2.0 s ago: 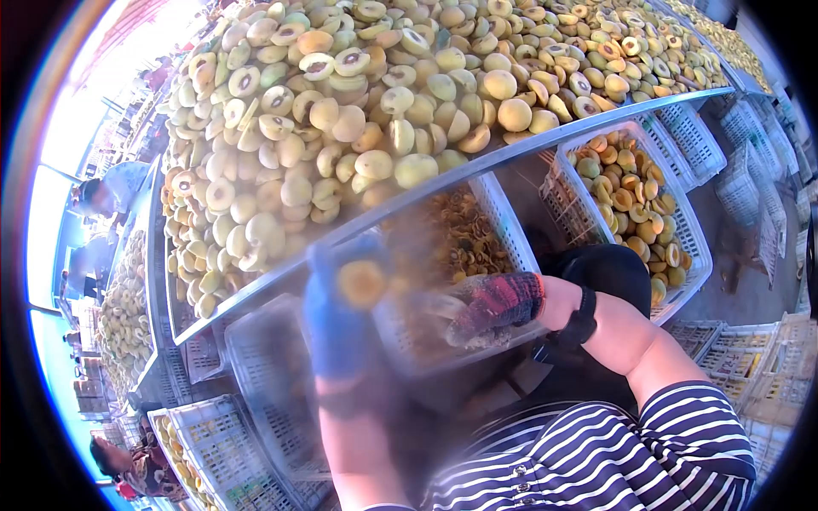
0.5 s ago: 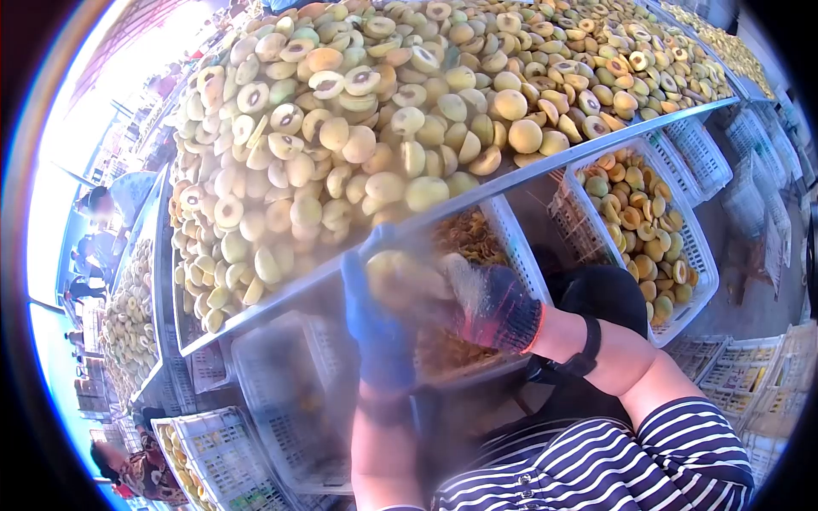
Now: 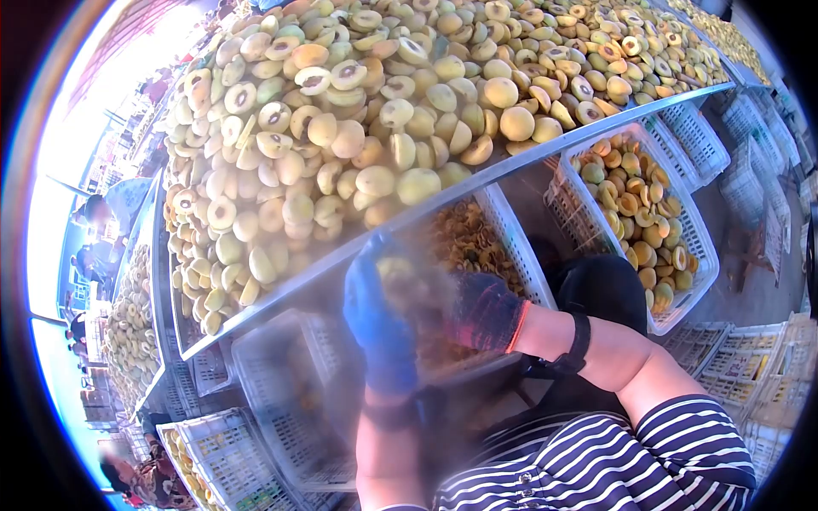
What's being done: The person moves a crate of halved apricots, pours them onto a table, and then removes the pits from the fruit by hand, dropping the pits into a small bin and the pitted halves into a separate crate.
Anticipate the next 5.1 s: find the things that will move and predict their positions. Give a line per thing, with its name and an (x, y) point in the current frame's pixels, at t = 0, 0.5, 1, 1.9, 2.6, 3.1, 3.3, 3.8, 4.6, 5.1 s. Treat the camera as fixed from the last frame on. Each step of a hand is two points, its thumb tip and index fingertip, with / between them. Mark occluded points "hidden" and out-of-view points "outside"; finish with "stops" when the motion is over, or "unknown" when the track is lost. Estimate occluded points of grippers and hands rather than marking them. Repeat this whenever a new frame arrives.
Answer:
metal pitting knife: (422, 292) (431, 312) (428, 336) (387, 297) hidden hidden hidden hidden (436, 329) (446, 316)
apricot half: (396, 275) (407, 282) (381, 296) hidden hidden hidden hidden hidden hidden hidden
apricot half: hidden hidden hidden (288, 278) (389, 266) (412, 256) (414, 269) (423, 277) (440, 300) (434, 286)
left hand: (367, 266)/(380, 240) (370, 265)/(390, 253) (341, 268)/(381, 263) (282, 268)/(281, 248) (363, 260)/(375, 234) (376, 254)/(395, 238) (383, 245)/(404, 242) (399, 247)/(416, 247) (439, 269)/(450, 280) (417, 260)/(445, 262)
right hand: (420, 312)/(398, 291) (432, 347)/(410, 336) (457, 358)/(436, 355) (412, 330)/(421, 316) (410, 307)/(411, 285) (420, 329)/(402, 316) (415, 344)/(395, 331) (427, 350)/(400, 331) (439, 348)/(429, 333) (443, 338)/(425, 335)

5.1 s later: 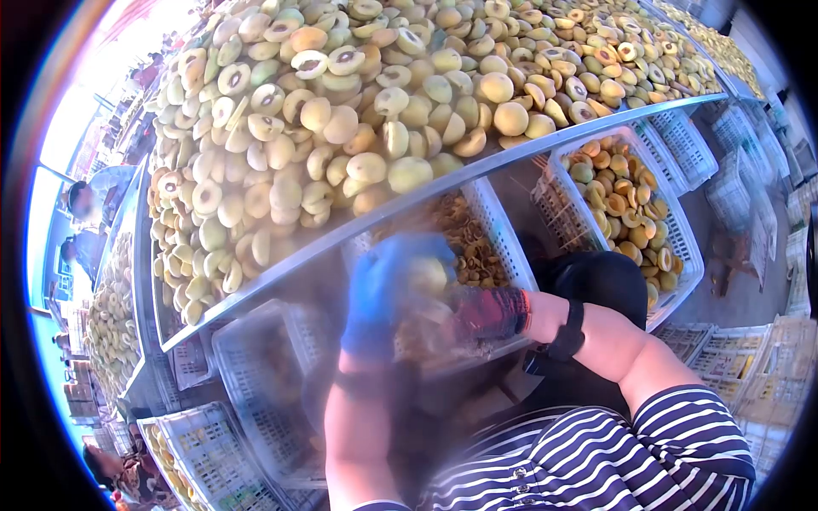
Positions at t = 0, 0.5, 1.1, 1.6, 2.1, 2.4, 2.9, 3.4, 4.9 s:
metal pitting knife: (436, 307) (444, 314) (398, 268) (386, 271) (408, 282) (421, 288) (429, 324) (458, 312) (411, 268)
apricot half: (427, 275) (255, 373) hidden hidden hidden hidden hidden hidden hidden
apricot half: hidden hidden hidden (362, 276) (390, 266) (395, 272) (420, 296) hidden hidden
apricot half: (366, 167) (366, 167) (366, 167) (366, 167) (366, 167) (366, 167) (366, 167) (366, 167) (378, 255)
left hand: (411, 246)/(438, 250) (231, 354)/(225, 335) (247, 275)/(233, 257) (340, 279)/(349, 232) (363, 247)/(381, 230) (387, 252)/(392, 236) (386, 245)/(433, 267) (265, 297)/(255, 283) (352, 237)/(361, 207)
right hand: (433, 330)/(414, 326) (468, 346)/(455, 334) (407, 303)/(404, 294) (381, 310)/(377, 286) (415, 309)/(399, 283) (417, 322)/(411, 303) (429, 351)/(405, 334) (482, 348)/(475, 331) (406, 303)/(410, 276)

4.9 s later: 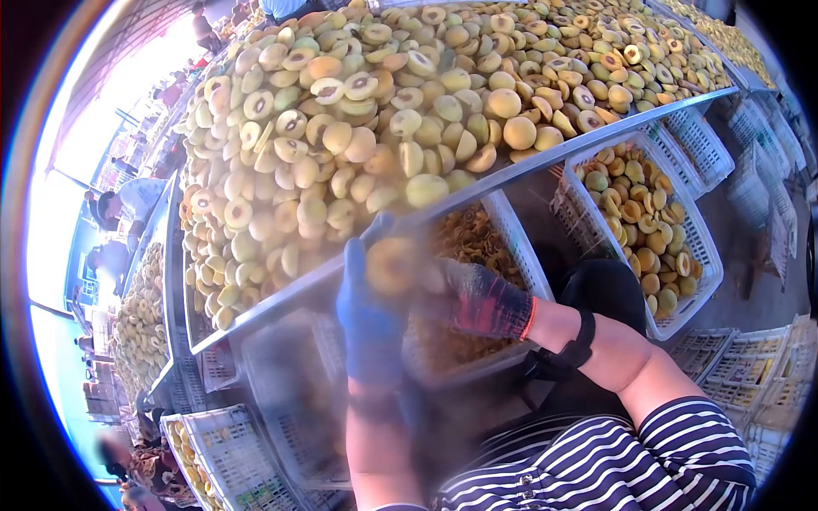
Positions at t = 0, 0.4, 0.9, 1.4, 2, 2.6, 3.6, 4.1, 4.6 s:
metal pitting knife: (422, 276) (412, 287) (443, 306) (468, 302) (469, 246) (413, 262) hidden hidden (428, 290)
apricot half: (391, 264) (391, 262) (358, 293) (424, 283) hidden hidden hidden hidden hidden
apricot half: hidden hidden hidden hidden (382, 189) (375, 269) (393, 261) (401, 264) (411, 261)
left hand: (367, 248)/(376, 222) (359, 248)/(379, 226) (329, 287)/(341, 267) (393, 267)/(401, 254) (393, 191)/(371, 177) (350, 250)/(367, 226) (359, 250)/(378, 226) (366, 250)/(388, 235) (385, 240)/(403, 237)
right hand: (416, 308)/(421, 283) (400, 321)/(389, 300) (457, 337)/(443, 326) (468, 332)/(460, 313) (484, 281)/(484, 254) (412, 297)/(414, 264) (409, 298)/(425, 278) (406, 312)/(401, 296) (413, 319)/(404, 310)

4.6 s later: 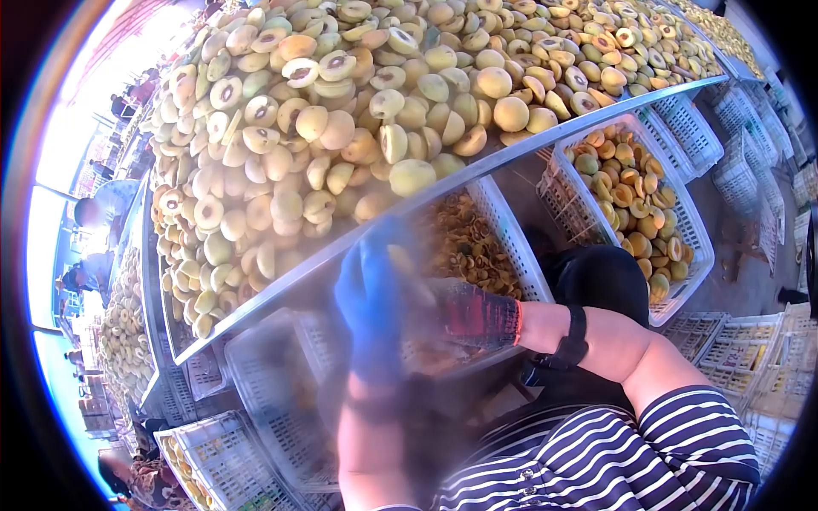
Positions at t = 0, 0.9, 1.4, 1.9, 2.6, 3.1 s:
metal pitting knife: (422, 291) (449, 329) (451, 292) (426, 277) (410, 281) hidden
apricot half: (400, 259) (303, 325) hidden hidden hidden hidden
apricot half: (373, 206) (373, 206) (375, 191) (349, 233) (381, 283) (396, 279)
left hand: (371, 238)/(390, 232) (286, 306)/(296, 285) (391, 194)/(364, 187) (315, 227)/(335, 201) (376, 271)/(352, 250) (378, 262)/(379, 243)
right hand: (408, 326)/(396, 315) (477, 351)/(437, 344) (466, 332)/(472, 317) (443, 313)/(446, 286) (416, 306)/(408, 284) (413, 333)/(405, 313)

